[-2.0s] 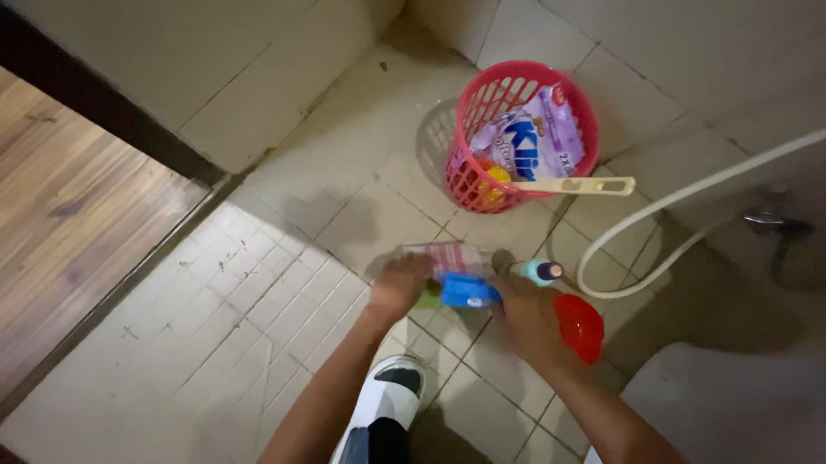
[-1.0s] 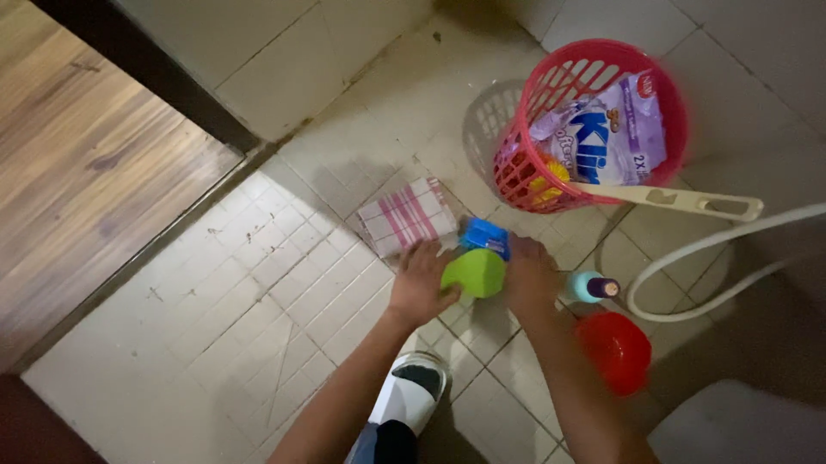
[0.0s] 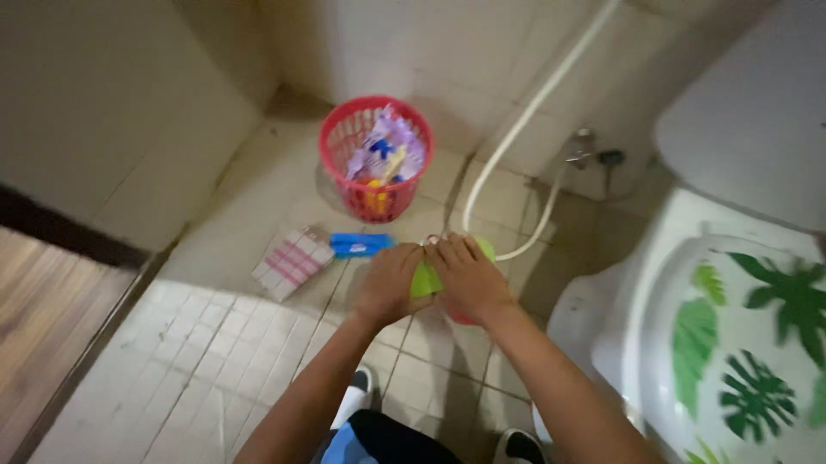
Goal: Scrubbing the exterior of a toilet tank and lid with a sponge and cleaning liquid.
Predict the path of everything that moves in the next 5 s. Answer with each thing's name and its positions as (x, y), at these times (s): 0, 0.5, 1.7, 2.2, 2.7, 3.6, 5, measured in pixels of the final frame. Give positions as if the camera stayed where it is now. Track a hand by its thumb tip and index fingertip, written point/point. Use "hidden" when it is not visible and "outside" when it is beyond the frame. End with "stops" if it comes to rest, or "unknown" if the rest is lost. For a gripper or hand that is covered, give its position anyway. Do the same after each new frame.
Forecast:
lime green sponge: (432, 272) (747, 382) outside outside outside outside outside
left hand: (434, 299)/(426, 250) (636, 345)/(705, 291) (776, 399)/outside outside outside outside outside
right hand: (441, 297)/(426, 241) (670, 368)/(722, 310) (798, 416)/outside (811, 389)/outside outside outside outside

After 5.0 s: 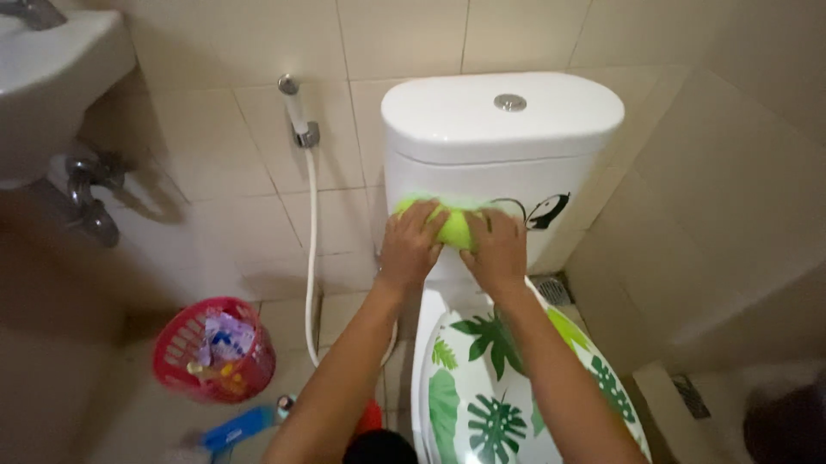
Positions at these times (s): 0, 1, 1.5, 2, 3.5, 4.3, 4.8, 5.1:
lime green sponge: (453, 226) (468, 194) (462, 226) (468, 193) (451, 250) (436, 218) (428, 217) (435, 260)
left hand: (437, 244)/(446, 212) (448, 220)/(453, 179) (447, 248)/(448, 214) (451, 218)/(455, 181) (440, 267)/(440, 241) (416, 294)/(399, 263) (419, 297)/(396, 258) (417, 295)/(392, 259)
right hand: (464, 253)/(468, 213) (487, 205)/(479, 178) (479, 234)/(470, 211) (489, 214)/(477, 179) (467, 266)/(457, 238) (438, 231)/(421, 201) (427, 227)/(413, 201) (432, 272)/(412, 249)

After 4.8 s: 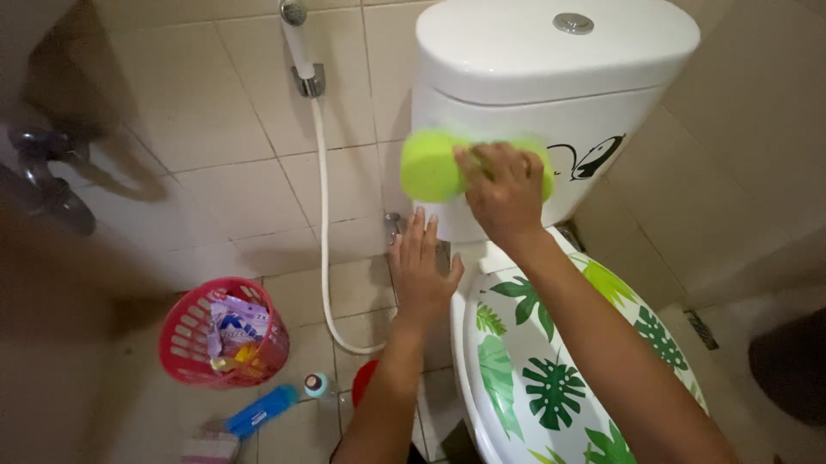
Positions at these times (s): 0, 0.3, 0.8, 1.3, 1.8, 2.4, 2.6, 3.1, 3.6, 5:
lime green sponge: (475, 168) (474, 216) (489, 174) (498, 164) (495, 188) (491, 228) (493, 204) (505, 218) (519, 205) (537, 176)
left hand: (456, 258)/(432, 218) (455, 257)/(426, 218) (465, 260)/(440, 222) (461, 259)/(442, 223) (461, 256)/(438, 216) (466, 254)/(441, 210) (467, 258)/(441, 211) (473, 258)/(447, 219) (478, 262)/(451, 222) (495, 233)/(507, 194)
right hand: (473, 180)/(458, 148) (469, 230)/(447, 206) (493, 185)/(470, 161) (503, 177)/(484, 148) (496, 205)/(475, 180) (489, 233)/(475, 211) (498, 211)/(483, 198) (505, 235)/(491, 203) (509, 220)/(493, 197) (541, 207)/(532, 169)

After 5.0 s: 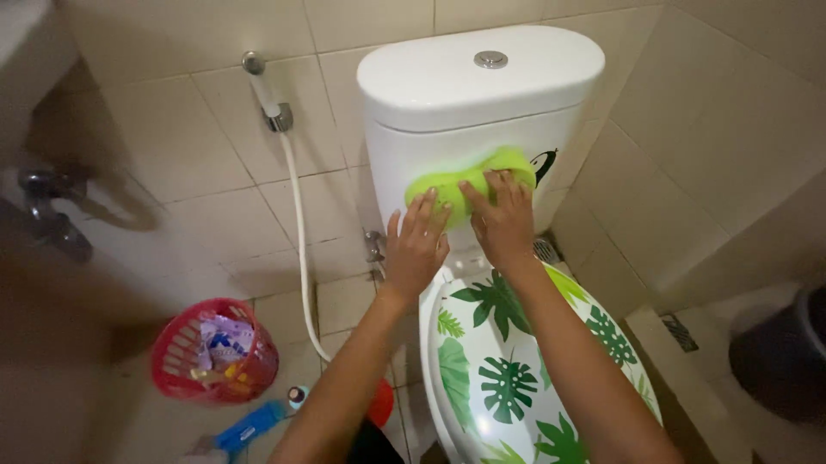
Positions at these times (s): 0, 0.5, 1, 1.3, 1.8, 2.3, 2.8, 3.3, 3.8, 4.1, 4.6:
lime green sponge: (470, 188) (477, 237) (459, 256) (495, 180) (473, 246) (498, 195) (523, 184) (498, 246) (525, 220) (542, 141) (553, 164)
left hand: (441, 238)/(446, 204) (460, 268)/(462, 221) (461, 278)/(455, 252) (483, 208)/(491, 173) (481, 261)/(495, 239) (497, 210)/(520, 186) (521, 200)/(539, 174) (500, 262)/(515, 237) (529, 245)/(553, 208) (545, 166)/(563, 141) (540, 191)/(563, 163)
right hand: (476, 214)/(463, 182) (508, 271)/(511, 242) (504, 290)/(513, 254) (508, 287)/(526, 248) (516, 291)/(531, 259) (517, 291)/(531, 259) (516, 288)/(531, 256) (517, 287)/(533, 256) (531, 250)/(550, 207) (549, 180)/(571, 126) (571, 192)/(582, 150)

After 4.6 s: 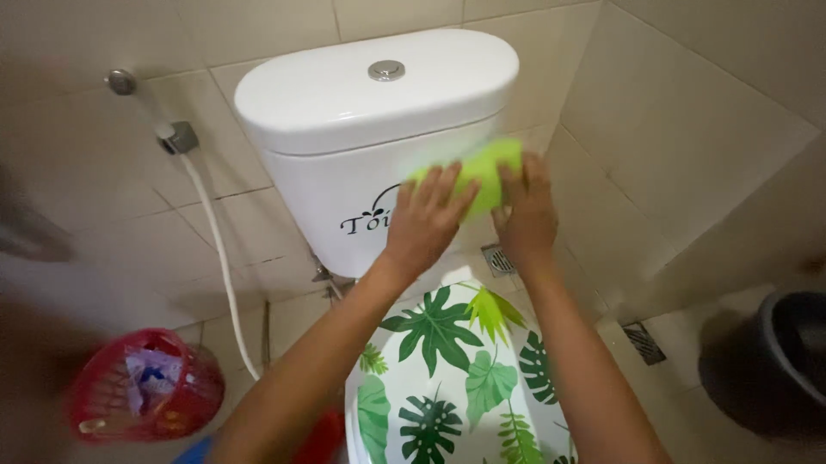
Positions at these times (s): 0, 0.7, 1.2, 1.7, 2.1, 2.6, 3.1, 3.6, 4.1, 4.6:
lime green sponge: (470, 180) (457, 253) (412, 177) (361, 193) (353, 204) (351, 188) (347, 181) (349, 178) (360, 193) (368, 191)
left hand: (453, 212)/(474, 182) (446, 270)/(456, 238) (384, 206)/(398, 164) (330, 224)/(335, 180) (323, 222)/(329, 186) (325, 213)/(322, 170) (326, 209)/(319, 162) (322, 203)/(324, 157) (329, 215)/(335, 172) (337, 214)/(341, 170)
right hand: (497, 210)/(502, 165) (479, 269)/(474, 238) (437, 214)/(446, 163) (401, 217)/(386, 179) (394, 218)/(374, 187) (394, 207)/(369, 171) (385, 194)/(357, 158) (386, 199)/(361, 164) (390, 205)/(375, 183) (405, 208)/(384, 174)

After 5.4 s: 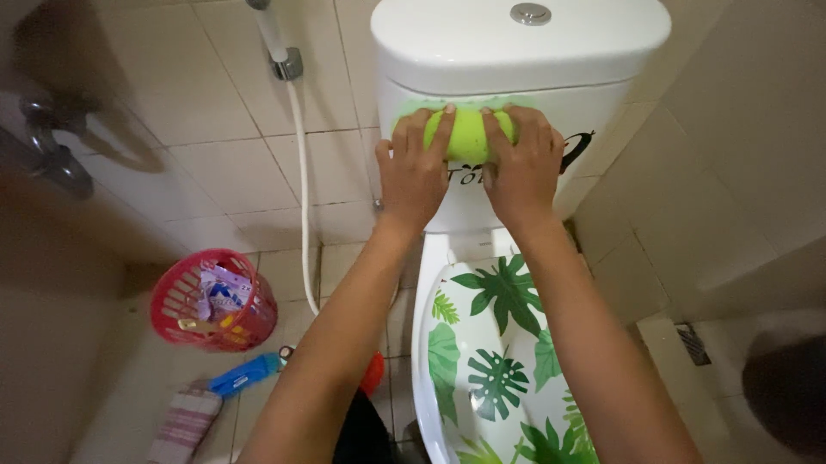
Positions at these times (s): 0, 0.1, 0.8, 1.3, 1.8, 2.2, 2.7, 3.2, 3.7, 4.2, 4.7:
lime green sponge: (467, 134) (464, 137) (456, 164) (458, 191) (457, 222) (458, 230) (449, 234) (447, 222) (456, 222) (439, 182) (451, 150)
left hand: (428, 153)/(447, 109) (428, 156)/(445, 113) (427, 176)/(438, 142) (431, 199)/(441, 173) (434, 232)/(448, 205) (437, 241)/(447, 215) (426, 263)/(430, 230) (426, 255)/(421, 216) (428, 248)/(415, 211) (415, 250)/(386, 213) (416, 247)/(391, 208)
right hand: (492, 163)/(485, 114) (486, 166)/(480, 117) (475, 195)/(469, 148) (474, 217)/(468, 175) (474, 238)/(468, 212) (479, 240)/(472, 217) (476, 241)/(472, 214) (467, 245)/(473, 209) (468, 239)/(451, 207) (447, 196)/(419, 167) (462, 169)/(435, 133)

